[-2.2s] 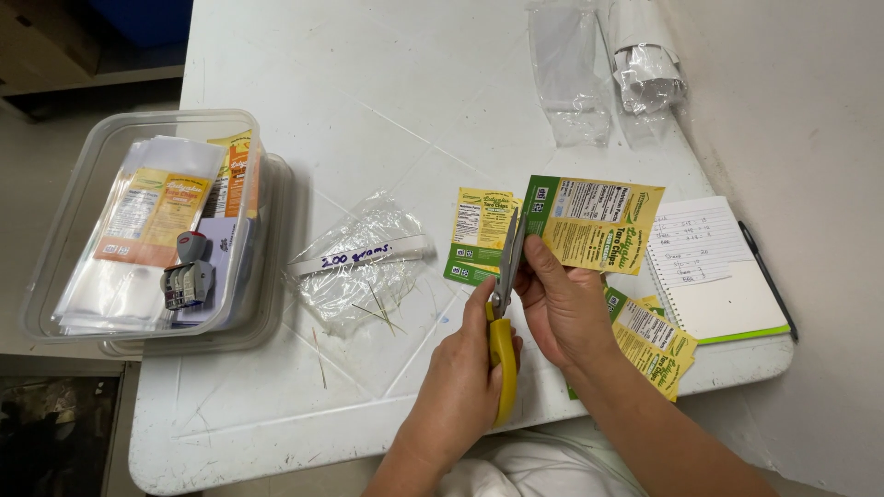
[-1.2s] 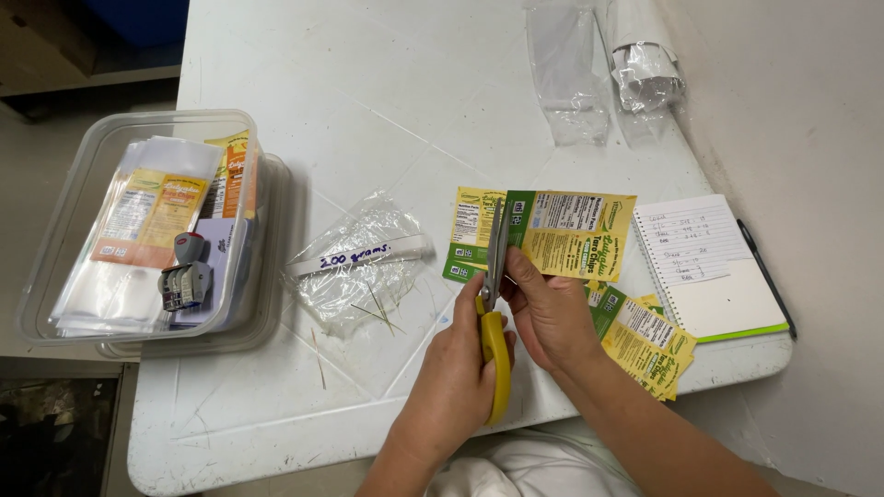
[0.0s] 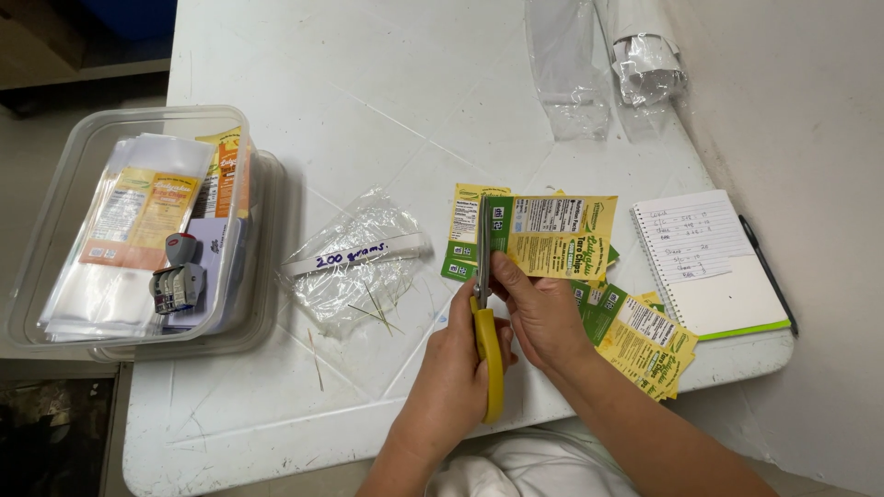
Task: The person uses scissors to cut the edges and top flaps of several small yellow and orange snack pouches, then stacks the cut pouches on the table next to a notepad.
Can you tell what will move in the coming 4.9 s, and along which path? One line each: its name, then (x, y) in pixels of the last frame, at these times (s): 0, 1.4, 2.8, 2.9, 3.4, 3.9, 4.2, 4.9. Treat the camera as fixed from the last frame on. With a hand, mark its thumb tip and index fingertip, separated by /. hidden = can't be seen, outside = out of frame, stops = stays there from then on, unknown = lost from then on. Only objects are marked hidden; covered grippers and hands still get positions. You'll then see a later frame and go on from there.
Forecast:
yellow-handled scissors: (483, 306) (421, 296) (435, 296) (445, 288) (449, 276) (447, 280) (448, 282) (427, 275)
yellow and green snack label: (548, 236) (645, 327) stops
yellow and green snack label: hidden hidden (531, 250) (510, 262) (505, 260) (510, 260) (509, 262) (491, 253)
yellow and green snack label: hidden hidden (575, 222) (555, 231) (575, 227) (609, 222) (601, 222) (608, 206)
yellow and green snack label: hidden hidden hidden hidden (535, 232) (558, 239) (572, 244) (575, 221)
left hand: (505, 338)/(486, 278) (463, 308)/(441, 275) (480, 315)/(447, 269) (497, 311)/(457, 264) (504, 299)/(464, 253) (501, 304)/(464, 258) (499, 303)/(465, 259) (478, 295)/(444, 253)
right hand: (496, 259)/(496, 228) (524, 247)/(526, 224) (573, 239)/(570, 227) (561, 246)/(556, 232) (573, 241)/(566, 222) (616, 234)/(610, 212) (601, 250)/(591, 224) (595, 229)/(606, 198)

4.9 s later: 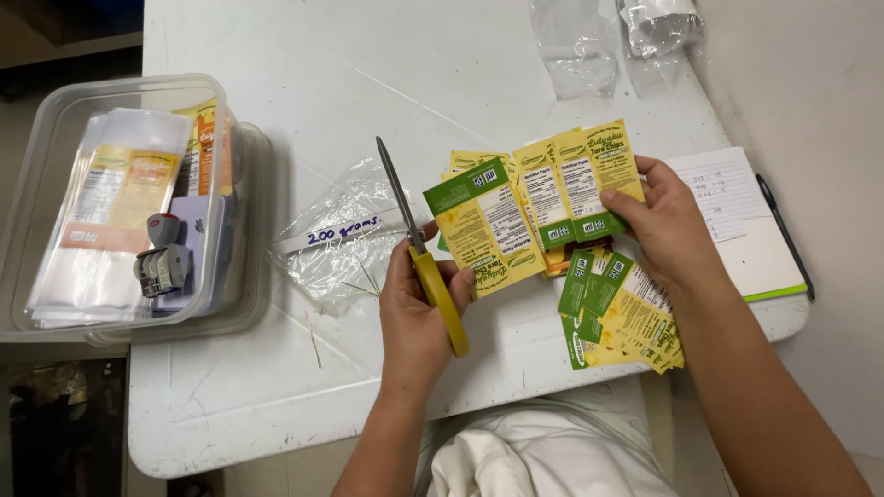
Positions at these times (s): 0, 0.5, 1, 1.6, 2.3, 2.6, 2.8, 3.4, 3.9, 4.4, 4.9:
yellow-handled scissors: (420, 253) (429, 249) (466, 284) (443, 259) (465, 275) (494, 288) stops
yellow and green snack label: (486, 228) (499, 223) (560, 169) (537, 176) (567, 194) (582, 177) (582, 178) (584, 178) (583, 179) stops
yellow and green snack label: (610, 173) (593, 200) stops
left hand: (474, 273)/(437, 229) (479, 269)/(445, 222) (500, 304)/(472, 240) (487, 274)/(454, 227) (501, 295)/(466, 229) (518, 319)/(477, 235) (517, 318)/(480, 239) (517, 319)/(480, 239) (509, 320)/(482, 241) (509, 319)/(484, 245) (495, 332)/(487, 248)
right hand: (597, 197)/(610, 163) (527, 266)/(507, 241) (540, 214)/(544, 185) (530, 223)/(525, 198) (521, 223)/(521, 208) (527, 202)/(531, 172) stops

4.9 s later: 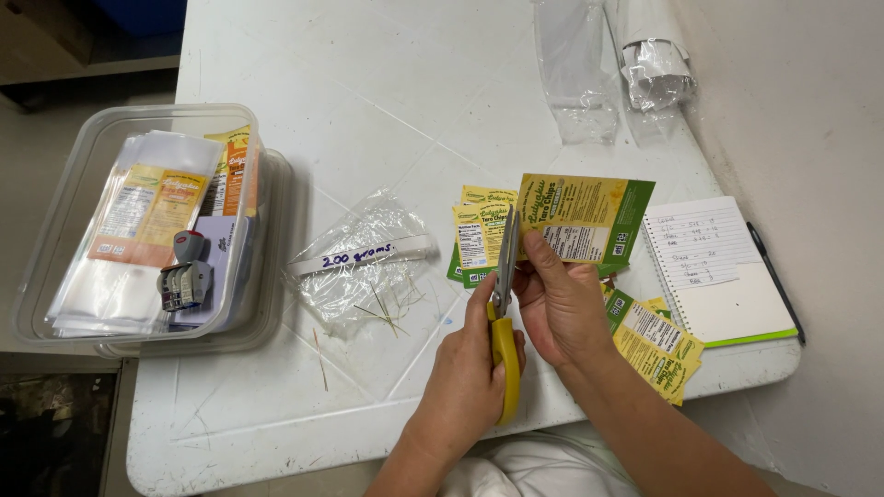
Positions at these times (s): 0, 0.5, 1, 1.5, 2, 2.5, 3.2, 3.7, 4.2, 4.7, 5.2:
yellow-handled scissors: (500, 315) (497, 313) (495, 312) (489, 306) (487, 306) (480, 301) (440, 291) (419, 292) (414, 296) (410, 297) (424, 300)
yellow and green snack label: (583, 220) (574, 223) (571, 224) (554, 230) (552, 231) (542, 234) (536, 237) (618, 323) (617, 338) stops
yellow and green snack label: (601, 234) (601, 234) (601, 234) (601, 234) (601, 234) (601, 234) (601, 234) (601, 234) (601, 234) (597, 225) (610, 197)
left hand: (499, 357)/(494, 276) (497, 357)/(497, 277) (495, 356)/(494, 279) (493, 350)/(484, 270) (490, 351)/(485, 274) (499, 339)/(476, 270) (475, 311)/(448, 258) (463, 301)/(441, 267) (453, 304)/(436, 270) (447, 313)/(424, 264) (463, 319)/(439, 267)
right hand: (529, 236)/(532, 207) (521, 240)/(534, 205) (520, 240)/(534, 204) (507, 252)/(515, 216) (506, 254)/(516, 216) (495, 256)/(499, 228) (493, 261)/(500, 238) (601, 329)/(561, 334) (594, 371)/(536, 375) (588, 261)/(612, 204) (610, 236)/(608, 222)

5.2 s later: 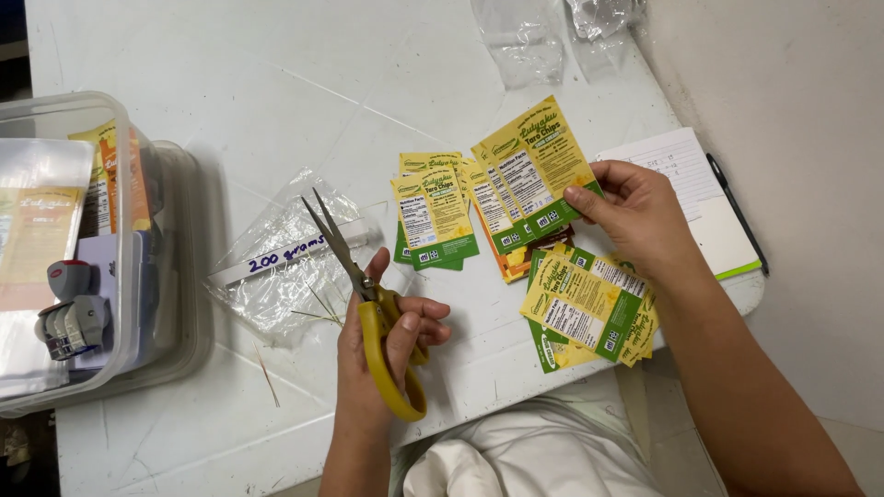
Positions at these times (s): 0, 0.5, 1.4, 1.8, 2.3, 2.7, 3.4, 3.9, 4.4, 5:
yellow-handled scissors: (369, 298) (368, 299) (367, 300) (371, 299) (367, 297) (373, 300) (381, 297) (360, 277) (429, 323) (441, 324)
yellow and green snack label: (558, 156) (557, 157) (568, 194) (598, 307) (593, 329) stops
yellow and green snack label: (519, 189) (519, 189) (516, 200) (516, 200) (517, 203) (515, 204) (530, 166) (457, 279) (487, 214) (490, 217)
left hand: (414, 314)/(383, 256) (410, 312)/(383, 256) (409, 313)/(386, 259) (416, 313)/(391, 259) (409, 313)/(390, 259) (414, 313)/(395, 260) (427, 311)/(398, 258) (416, 292)/(366, 235) (463, 352)/(415, 270) (468, 350)/(422, 272)
right hand: (566, 194)/(564, 178) (566, 195)/(563, 176) (603, 198)/(589, 217) (626, 283)/(615, 283) (536, 230)/(548, 180) (557, 195)/(560, 178) (538, 223)/(526, 197) (452, 296)/(450, 274) (459, 225)/(453, 215) (462, 229)/(458, 200)

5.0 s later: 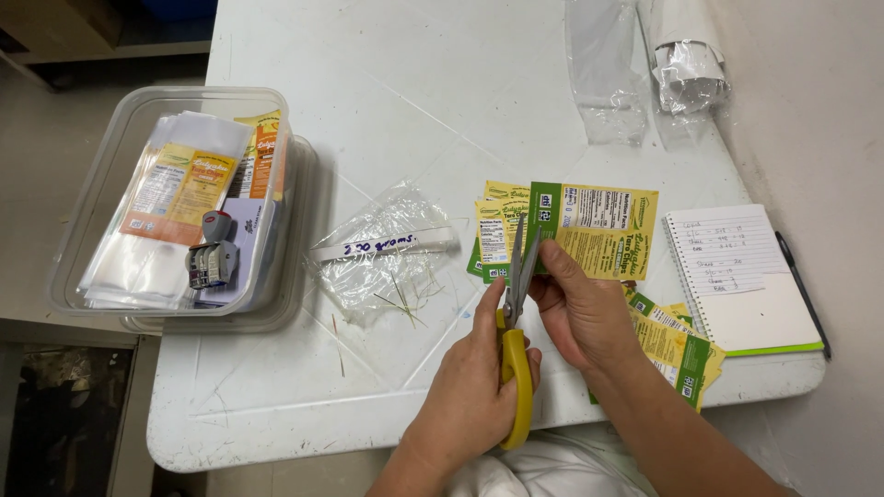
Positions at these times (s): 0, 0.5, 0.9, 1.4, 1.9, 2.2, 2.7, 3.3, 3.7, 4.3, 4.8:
yellow-handled scissors: (511, 327) (510, 324) (510, 325) (510, 326) (509, 323) (509, 322) (506, 317) (501, 313) (486, 304) (427, 276) (422, 279)
yellow and green snack label: (590, 232) (591, 230) (594, 233) (597, 234) (587, 241) (586, 241) (575, 249) (573, 248) (569, 242) (538, 253) (537, 254)
left hand: (533, 355)/(501, 279) (533, 350)/(503, 277) (529, 351)/(507, 282) (531, 350)/(510, 287) (532, 348)/(510, 283) (533, 348)/(510, 283) (534, 344)/(506, 273) (533, 339)/(502, 281) (519, 326)/(505, 280) (478, 287)/(442, 247) (473, 291)/(438, 248)
right hand: (546, 247)/(543, 223) (545, 245)/(542, 222) (544, 246)/(541, 220) (544, 247)/(550, 211) (538, 252)/(532, 227) (537, 252)/(542, 221) (528, 263)/(522, 247) (523, 266)/(518, 249) (526, 258)/(518, 245) (565, 247)/(518, 241) (576, 252)/(560, 246)

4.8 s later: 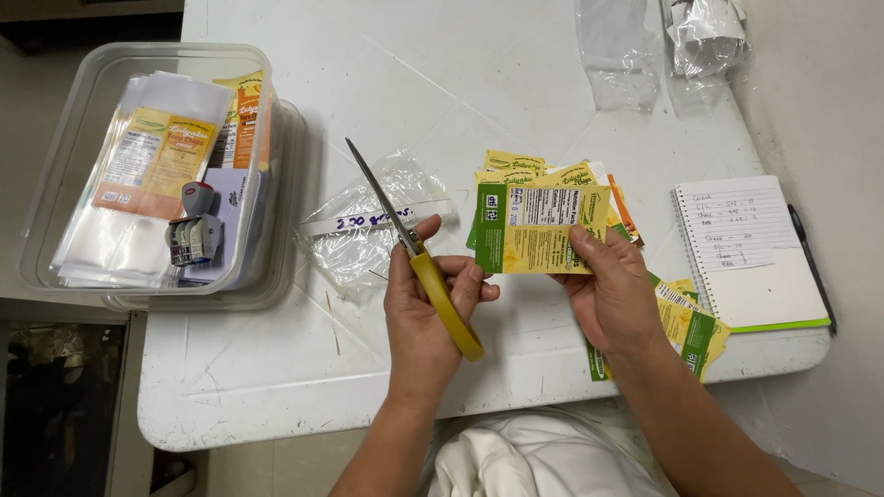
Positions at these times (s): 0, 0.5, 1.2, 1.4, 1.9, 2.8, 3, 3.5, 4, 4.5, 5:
yellow-handled scissors: (418, 255) (434, 237) (490, 280) (504, 290) (505, 288) (504, 292) (505, 294) (505, 289) (505, 290) (501, 285) (501, 284)
yellow and green snack label: (541, 229) (555, 272) (588, 210) (588, 207) (585, 210) (584, 209) (582, 210) (573, 219) (574, 221) (559, 230) (558, 229)
left hand: (472, 267)/(435, 222) (481, 269)/(457, 215) (522, 306)/(485, 218) (527, 314)/(492, 238) (522, 313)/(489, 239) (495, 334)/(489, 249) (496, 339)/(489, 251) (514, 321)/(493, 245) (505, 330)/(496, 248) (516, 315)/(490, 241) (507, 320)/(489, 239)
right hand: (580, 226)/(563, 220) (566, 295)/(562, 198) (552, 222)/(554, 184) (546, 222)/(550, 187) (543, 227)/(556, 187) (541, 222)/(554, 184) (539, 223)/(549, 184) (531, 235)/(535, 200) (531, 234)/(537, 201) (519, 244)/(518, 221) (518, 242)/(519, 218)

